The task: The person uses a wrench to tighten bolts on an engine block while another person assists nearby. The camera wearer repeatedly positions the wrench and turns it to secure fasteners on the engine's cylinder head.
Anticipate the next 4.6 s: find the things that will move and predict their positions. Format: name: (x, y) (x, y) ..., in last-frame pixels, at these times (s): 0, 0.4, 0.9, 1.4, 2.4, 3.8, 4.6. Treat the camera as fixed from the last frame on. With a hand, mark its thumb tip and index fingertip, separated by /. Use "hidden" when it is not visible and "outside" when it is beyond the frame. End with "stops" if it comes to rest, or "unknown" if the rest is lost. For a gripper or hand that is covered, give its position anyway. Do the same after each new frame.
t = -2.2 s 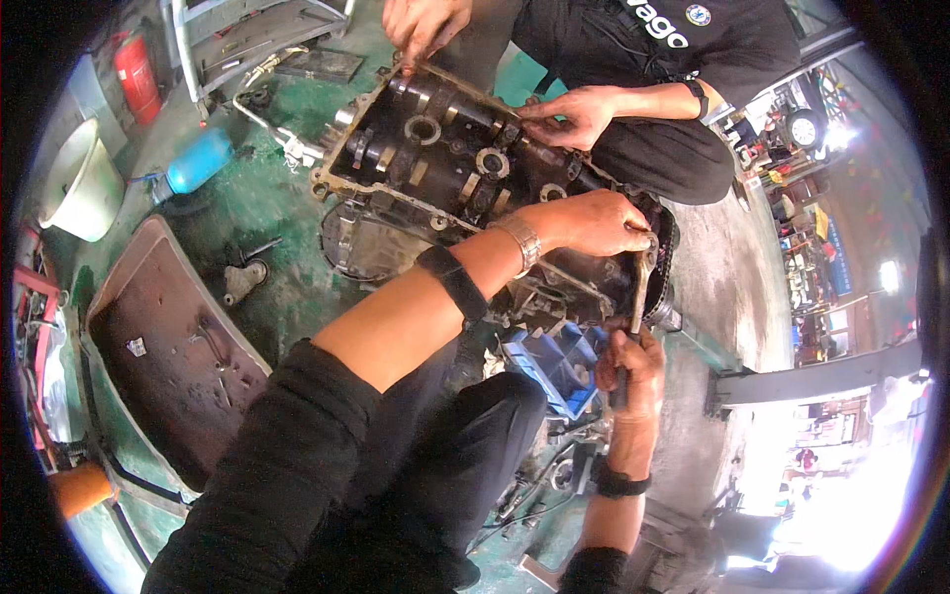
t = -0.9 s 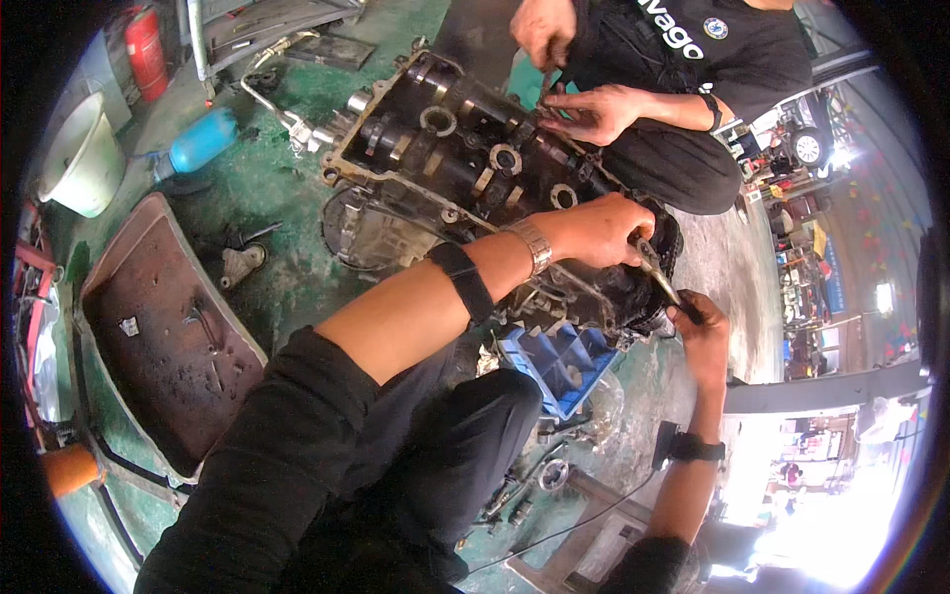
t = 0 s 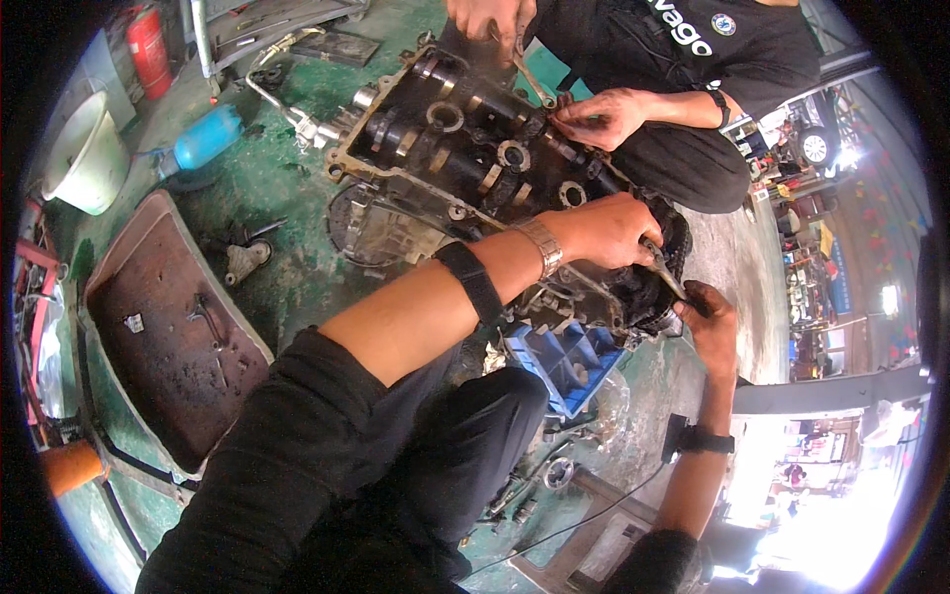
ratchet wrench with black grip: (671, 282) (662, 302) (608, 312) (578, 288) (658, 320) (628, 327) (597, 301)
left hand: (647, 268)/(654, 248) (643, 264)/(653, 248) (644, 257)/(652, 249) (647, 251)/(646, 250) (649, 255)/(650, 249) (644, 251)/(634, 239) (654, 260)/(629, 244)
right hand: (678, 306)/(686, 289) (661, 331)/(673, 321) (587, 312)/(586, 300) (558, 268)/(556, 261) (646, 334)/(644, 332) (607, 337)/(612, 322) (569, 287)/(575, 272)

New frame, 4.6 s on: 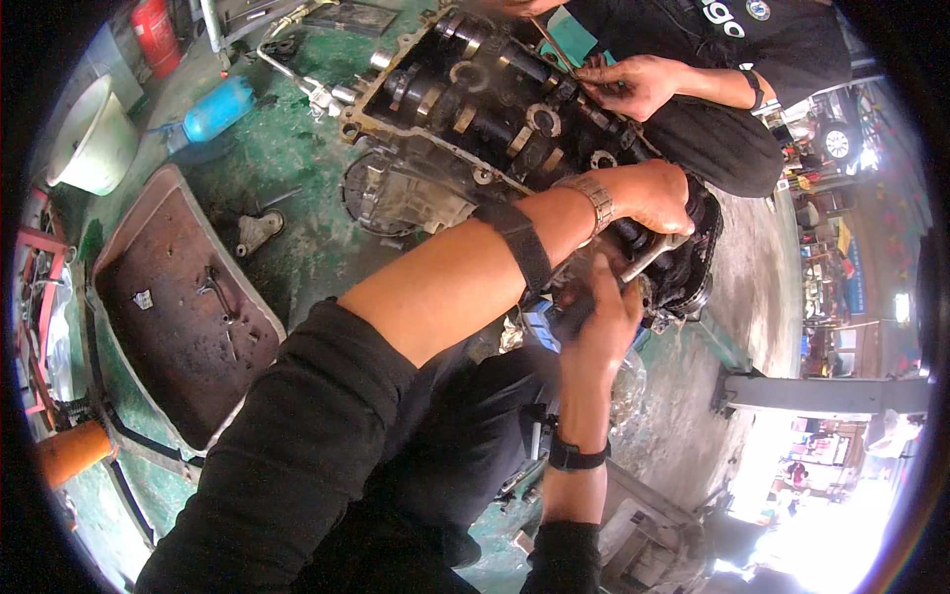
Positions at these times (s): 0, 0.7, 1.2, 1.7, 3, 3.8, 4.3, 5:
ratchet wrench with black grip: (625, 278) (681, 307) (695, 289) (696, 285) (664, 313) (621, 307) (621, 313) (673, 326)
left hand: (685, 239)/(659, 220) (688, 211)/(666, 207) (680, 220)/(663, 217) (692, 233)/(665, 218) (676, 213)/(654, 209) (642, 221)/(640, 208) (662, 228)/(654, 221) (677, 271)/(683, 258)
right hand: (599, 261)/(604, 246) (673, 315)/(663, 300) (688, 314)/(692, 298) (695, 304)/(700, 297) (637, 297)/(650, 290) (603, 304)/(612, 295) (606, 317)/(606, 293) (663, 338)/(657, 333)

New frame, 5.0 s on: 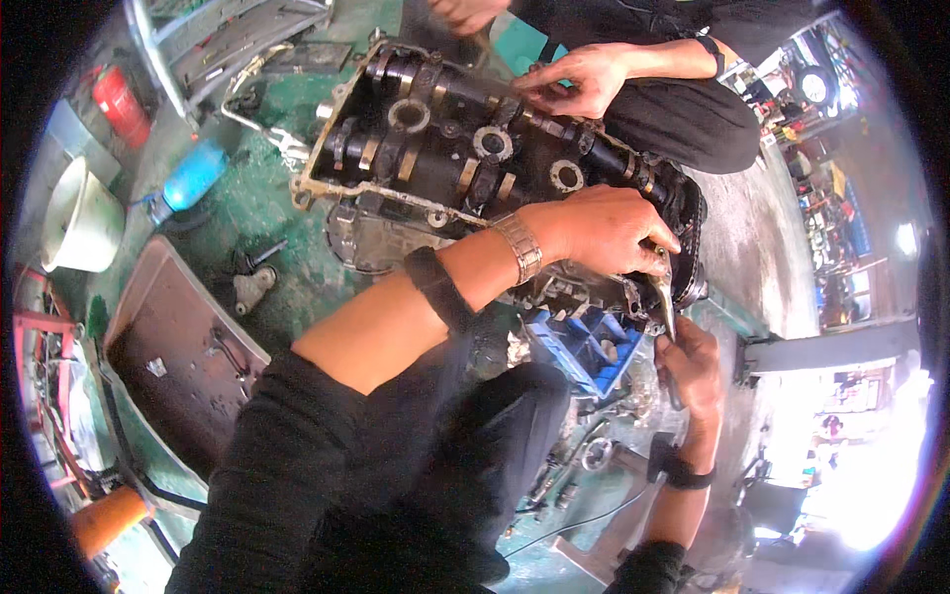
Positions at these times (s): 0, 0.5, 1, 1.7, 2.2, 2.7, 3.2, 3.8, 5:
ratchet wrench with black grip: (668, 327) (682, 302) (653, 331) (617, 325) (640, 337) (692, 291) (670, 312) (608, 318) (654, 343)
left hand: (662, 271)/(667, 254) (663, 275)/(651, 261) (658, 272)/(662, 256) (652, 275)/(656, 265) (648, 270)/(661, 261) (649, 270)/(659, 256) (652, 269)/(661, 253) (650, 251)/(663, 250) (663, 241)/(664, 235)
right hand: (660, 339)/(654, 334) (680, 324)/(687, 322) (640, 345)/(633, 334) (595, 319)/(591, 311) (613, 337)/(614, 325) (694, 309)/(702, 295) (660, 328)/(665, 333) (584, 301)/(590, 284) (636, 343)/(632, 343)

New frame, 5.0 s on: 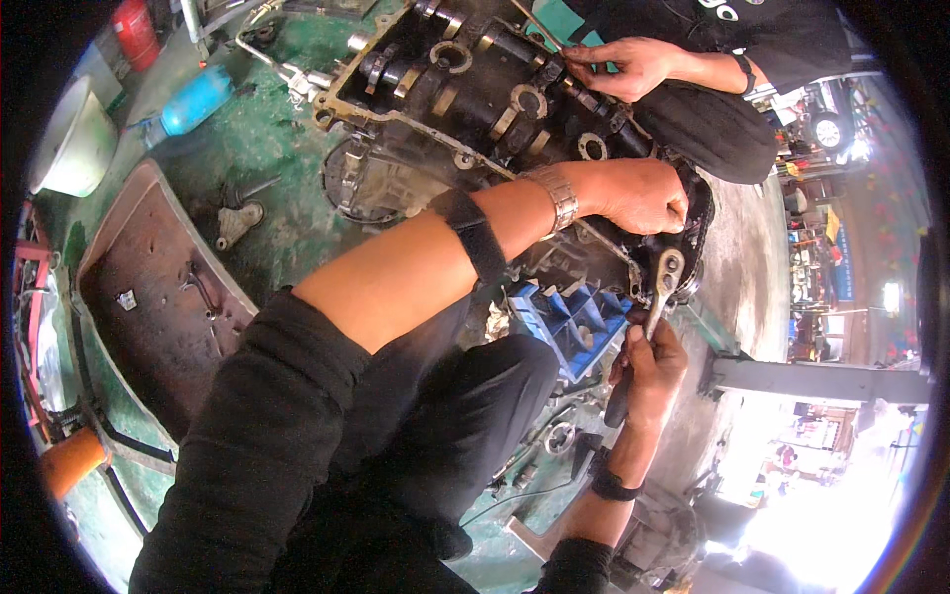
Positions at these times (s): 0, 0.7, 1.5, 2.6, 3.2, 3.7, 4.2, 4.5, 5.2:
ratchet wrench with black grip: (650, 327) (650, 292) (650, 282) (655, 282) (679, 300) (671, 303) (670, 294) (652, 305) (619, 290)
left hand: (673, 231)/(672, 226) (674, 254)/(647, 233) (669, 240)/(646, 228) (672, 240)/(651, 226) (659, 213)/(675, 218) (661, 247)/(681, 240) (662, 255)/(673, 239) (661, 258)/(676, 246) (660, 242)/(673, 238)
right hand: (633, 324)/(629, 323) (633, 281)/(635, 278) (637, 273)/(629, 276) (644, 272)/(636, 273) (677, 298)/(662, 294) (668, 303)/(657, 303) (664, 305)/(659, 303) (645, 304)/(635, 304) (609, 269)/(604, 258)

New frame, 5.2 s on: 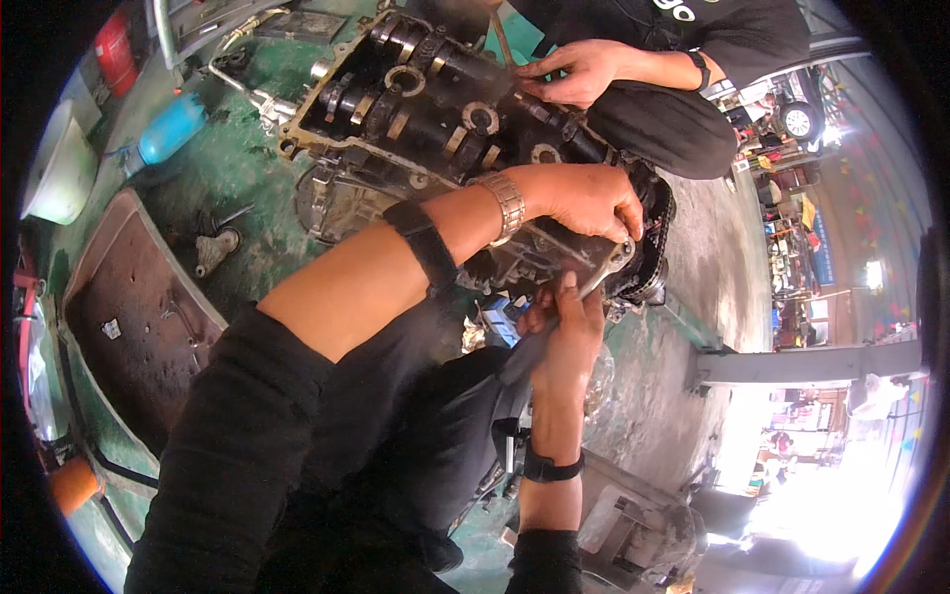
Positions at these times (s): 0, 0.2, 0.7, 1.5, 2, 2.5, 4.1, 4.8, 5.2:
ratchet wrench with black grip: (582, 294) (566, 312) (629, 313) (645, 290) (650, 274) (654, 264) (601, 323) (548, 271) (554, 286)
left hand: (620, 244)/(634, 239) (619, 247)/(631, 239) (640, 231)/(632, 229) (629, 254)/(634, 240) (622, 260)/(630, 241) (623, 255)/(624, 234) (629, 255)/(628, 236) (640, 248)/(631, 235) (633, 241)/(628, 230)
right hand: (569, 274)/(564, 264) (545, 305)/(551, 294) (613, 321)/(609, 326) (641, 310)/(641, 316) (652, 298)/(658, 296) (655, 280)/(678, 254) (598, 333)/(585, 318) (542, 245)/(535, 239) (536, 265)/(538, 251)

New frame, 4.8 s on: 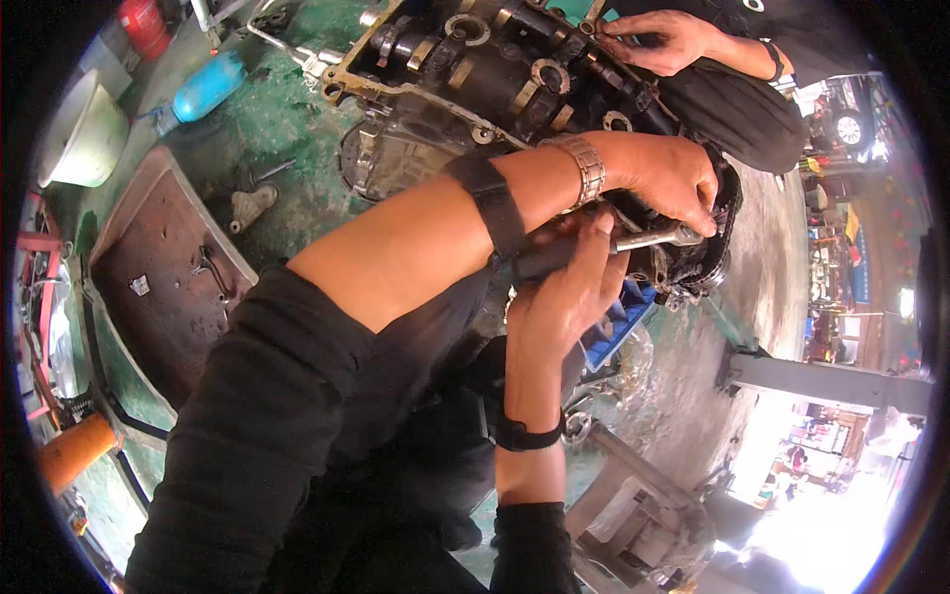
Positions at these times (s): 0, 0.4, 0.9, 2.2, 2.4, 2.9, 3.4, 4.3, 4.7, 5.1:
ratchet wrench with black grip: (612, 248) (616, 266) (686, 324) (698, 288) (691, 298) (671, 309) (641, 299) (625, 271) (694, 328) (683, 308)
left hand: (707, 236)/(697, 221) (700, 228)/(694, 215) (704, 209)/(697, 205) (687, 243)/(694, 226) (685, 241)/(699, 226) (688, 238)/(704, 225) (696, 232)/(705, 228) (701, 219)/(702, 217) (695, 206)/(707, 211) (700, 214)/(703, 213)
right hand: (611, 220)/(602, 213) (604, 241)/(605, 225) (667, 332)/(665, 314) (687, 310)/(683, 314) (682, 312)/(673, 314) (660, 326)/(655, 306) (636, 301)/(628, 300) (617, 252)/(617, 236) (679, 328)/(666, 305) (670, 321)/(662, 310)

